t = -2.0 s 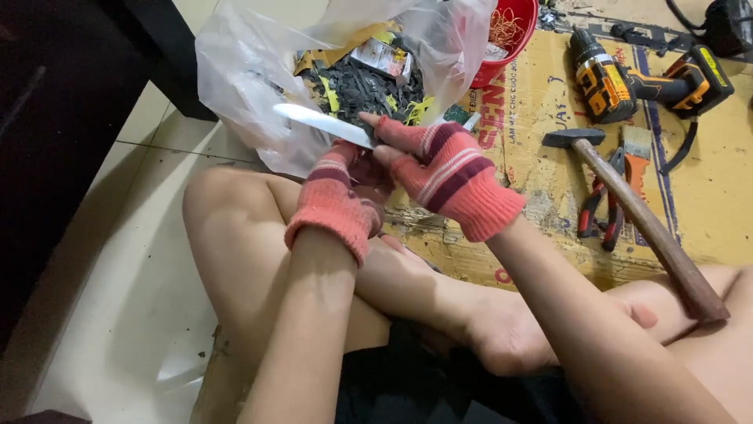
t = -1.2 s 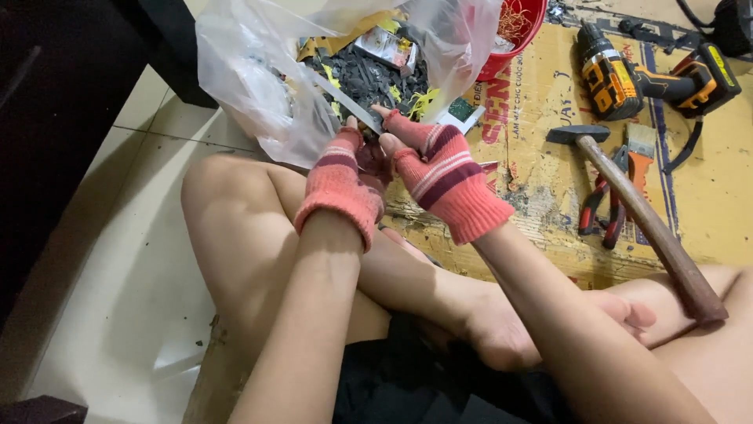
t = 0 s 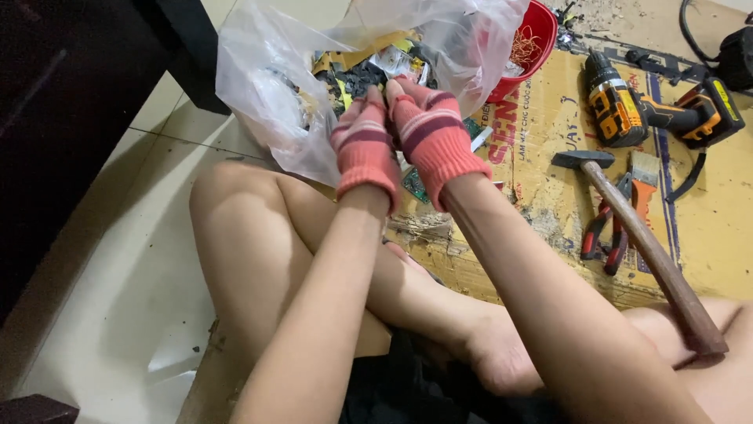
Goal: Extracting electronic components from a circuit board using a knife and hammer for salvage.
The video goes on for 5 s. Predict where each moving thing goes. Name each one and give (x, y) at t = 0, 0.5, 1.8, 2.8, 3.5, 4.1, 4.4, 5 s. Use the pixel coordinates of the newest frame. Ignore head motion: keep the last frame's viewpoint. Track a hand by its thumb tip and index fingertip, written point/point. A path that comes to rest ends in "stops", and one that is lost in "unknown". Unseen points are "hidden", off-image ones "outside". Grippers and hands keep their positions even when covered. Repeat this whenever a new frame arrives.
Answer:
yellow-handled knife: (388, 87) (387, 85) (374, 91) hidden (340, 116) (353, 111) stops
small black and yellow transformer: (382, 91) (382, 90) (377, 114) (341, 96) (340, 124) (350, 121) stops
left hand: (380, 83)/(379, 91) (371, 91)/(372, 92) (368, 96)/(364, 99) (324, 99)/(323, 90) (331, 115)/(329, 102) (335, 112)/(328, 104) (340, 110)/(330, 106) (346, 110)/(343, 92)
right hand: (389, 92)/(384, 83) (393, 82)/(386, 84) (378, 99)/(366, 88) (409, 73)/(406, 65) (351, 132)/(340, 90) (362, 127)/(353, 88) stops

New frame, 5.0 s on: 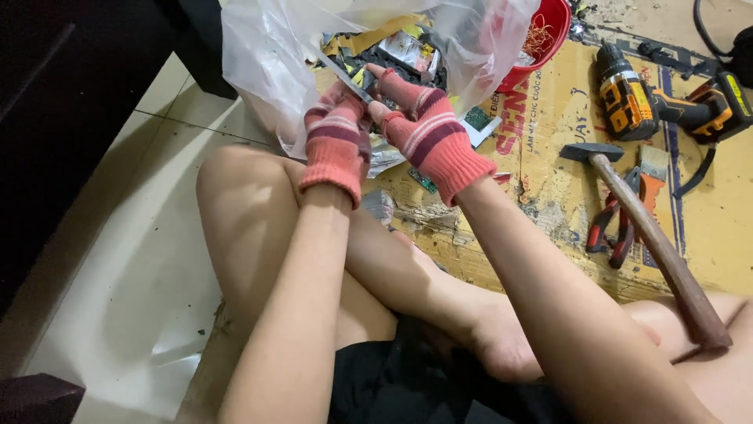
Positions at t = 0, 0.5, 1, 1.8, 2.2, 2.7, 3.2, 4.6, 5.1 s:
yellow-handled knife: (366, 98) (357, 102) (365, 100) (381, 105) (395, 86) (390, 76) (374, 86) (378, 104) (360, 111)
small black and yellow transformer: (360, 108) (353, 112) (359, 107) (369, 106) (371, 75) (351, 95) (358, 82) (365, 110) (350, 120)
left hand: (354, 97)/(351, 78) (350, 102)/(343, 97) (354, 102)/(350, 86) (361, 109)/(367, 94) (352, 72)/(350, 77) (340, 97)/(347, 80) (351, 96)/(347, 71) (345, 107)/(356, 110) (337, 124)/(355, 115)
right hand: (375, 114)/(363, 71) (369, 117)/(359, 78) (373, 108)/(370, 70) (389, 115)/(383, 80) (396, 93)/(393, 85) (394, 85)/(391, 70) (379, 89)/(371, 61) (385, 117)/(371, 97) (370, 122)/(362, 106)

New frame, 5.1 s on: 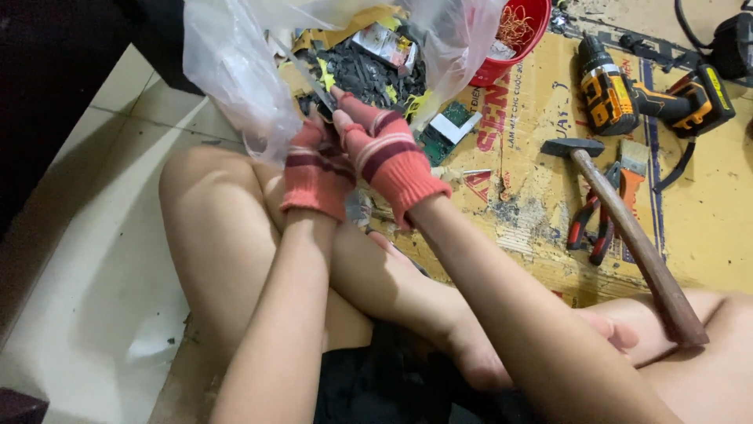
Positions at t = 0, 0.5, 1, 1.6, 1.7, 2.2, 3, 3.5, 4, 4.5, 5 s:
yellow-handled knife: (329, 104) (341, 91) (370, 99) (373, 119) (374, 122) (554, 215) (499, 219) (637, 182) (664, 218) (688, 249) (688, 249)
wooden-handled hammer: (627, 228) (627, 228) (627, 228) (627, 228) (627, 228) (627, 228) (627, 228) (627, 228) (627, 228) (630, 243) (615, 204)
small black and yellow transformer: (325, 113) (332, 107) (327, 108) (328, 105) (325, 103) (361, 109) (383, 153) (511, 220) (518, 227) (537, 158) (541, 144)
left hand: (311, 118)/(330, 108) (309, 107)/(334, 104) (304, 110)/(318, 105) (302, 103)/(329, 120) (301, 103)/(325, 110) (335, 98)/(355, 95) (364, 121)/(376, 124) (508, 199)/(509, 201) (510, 230)/(507, 217) (527, 170)/(533, 158) (531, 157)/(530, 137)
right hand: (339, 116)/(332, 98) (348, 104)/(346, 99) (368, 104)/(366, 114) (338, 91)/(345, 122) (352, 89)/(352, 119) (531, 191)/(527, 211) (498, 232)/(497, 209) (627, 205)/(628, 182) (682, 238)/(746, 240) (666, 242)/(685, 238) (629, 242)/(626, 233)

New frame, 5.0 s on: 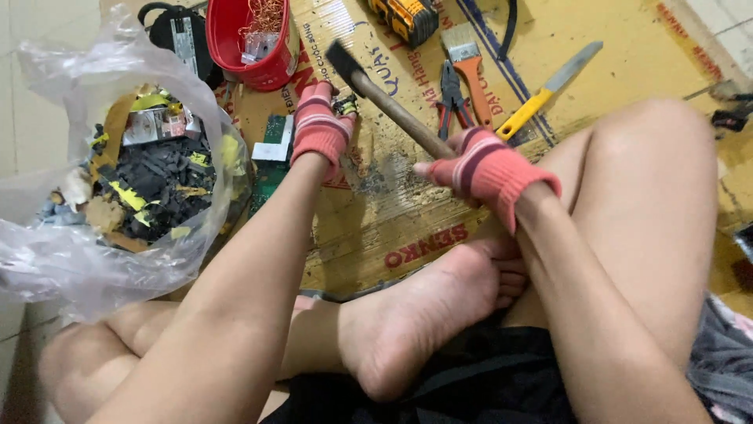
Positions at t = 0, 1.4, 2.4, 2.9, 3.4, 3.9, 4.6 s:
wooden-handled hammer: (418, 132) (386, 103) (437, 169) (458, 180) (456, 184) (461, 189) (464, 183)
small black and yellow transformer: (345, 106) (316, 105) stops
left hand: (354, 118)/(337, 103) (293, 226)/(298, 220) (299, 228)/(303, 228) (322, 212)/(325, 218) (334, 186)/(337, 199) (346, 137)/(334, 142) (351, 110)/(347, 93)
right hand: (440, 170)/(449, 150) (356, 147)/(341, 109) (414, 166)/(415, 125) (426, 183)/(444, 144) (428, 180)/(449, 148) (432, 176)/(453, 147) (440, 161)/(452, 139)

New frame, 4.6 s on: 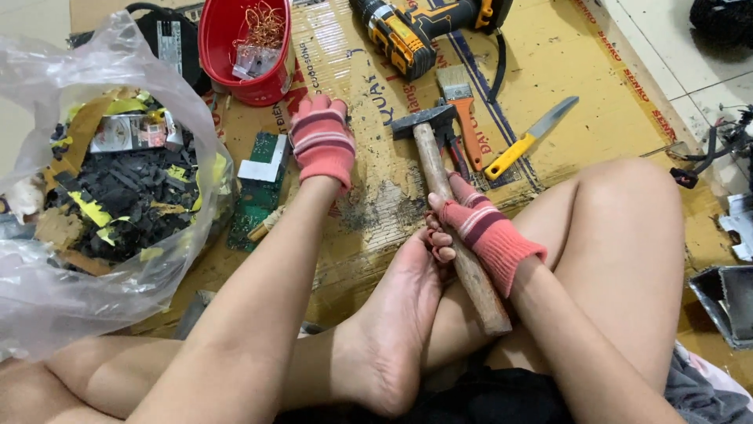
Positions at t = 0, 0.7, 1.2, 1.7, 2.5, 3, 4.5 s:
wooden-handled hammer: (448, 216) (408, 193) (374, 190) (381, 225) (441, 224) (435, 202) (445, 230)
small black and yellow transformer: (311, 128) (311, 128) (311, 128) (311, 128) (311, 128) (324, 35) (352, 130)
left hand: (340, 132)/(337, 114) (289, 223)/(290, 215) (295, 248)/(298, 242) (274, 250)/(271, 248) (312, 189)/(308, 186) (339, 65)/(325, 59) (304, 142)/(304, 142)
right hand: (431, 195)/(441, 172) (376, 196)/(396, 147) (351, 193)/(357, 156) (360, 203)/(359, 196) (419, 206)/(420, 170) (418, 187)/(427, 154) (421, 221)/(420, 203)

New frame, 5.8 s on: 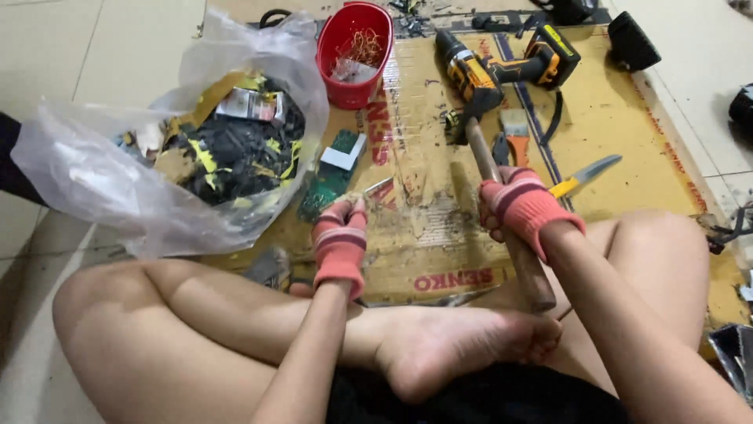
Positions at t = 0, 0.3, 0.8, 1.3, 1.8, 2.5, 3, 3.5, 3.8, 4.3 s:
wooden-handled hammer: (500, 200) (505, 202) (519, 210) (522, 208) (546, 197) (633, 17) (536, 182) (527, 216) (516, 212) (514, 218)
small black and yellow transformer: (462, 110) (462, 110) (462, 110) (457, 112) (433, 140) (433, 140) (433, 140) (433, 140) (428, 133) (419, 122)
left hand: (364, 202)/(358, 206) (364, 200)/(367, 212) (452, 138)/(449, 119) (457, 127)/(450, 111) (423, 168)/(414, 144) (390, 231)/(384, 231) (379, 231)/(375, 233) (423, 144)/(420, 151) (435, 53)/(437, 68) (421, 101)/(426, 99)
right hand: (484, 187)/(489, 187) (497, 200)/(498, 197) (510, 209)/(514, 199) (518, 207)/(515, 195) (533, 197)/(535, 176) (589, 53)/(580, 52) (520, 183)/(516, 159) (515, 206)/(523, 187) (510, 198)/(514, 182) (505, 205)/(509, 186)

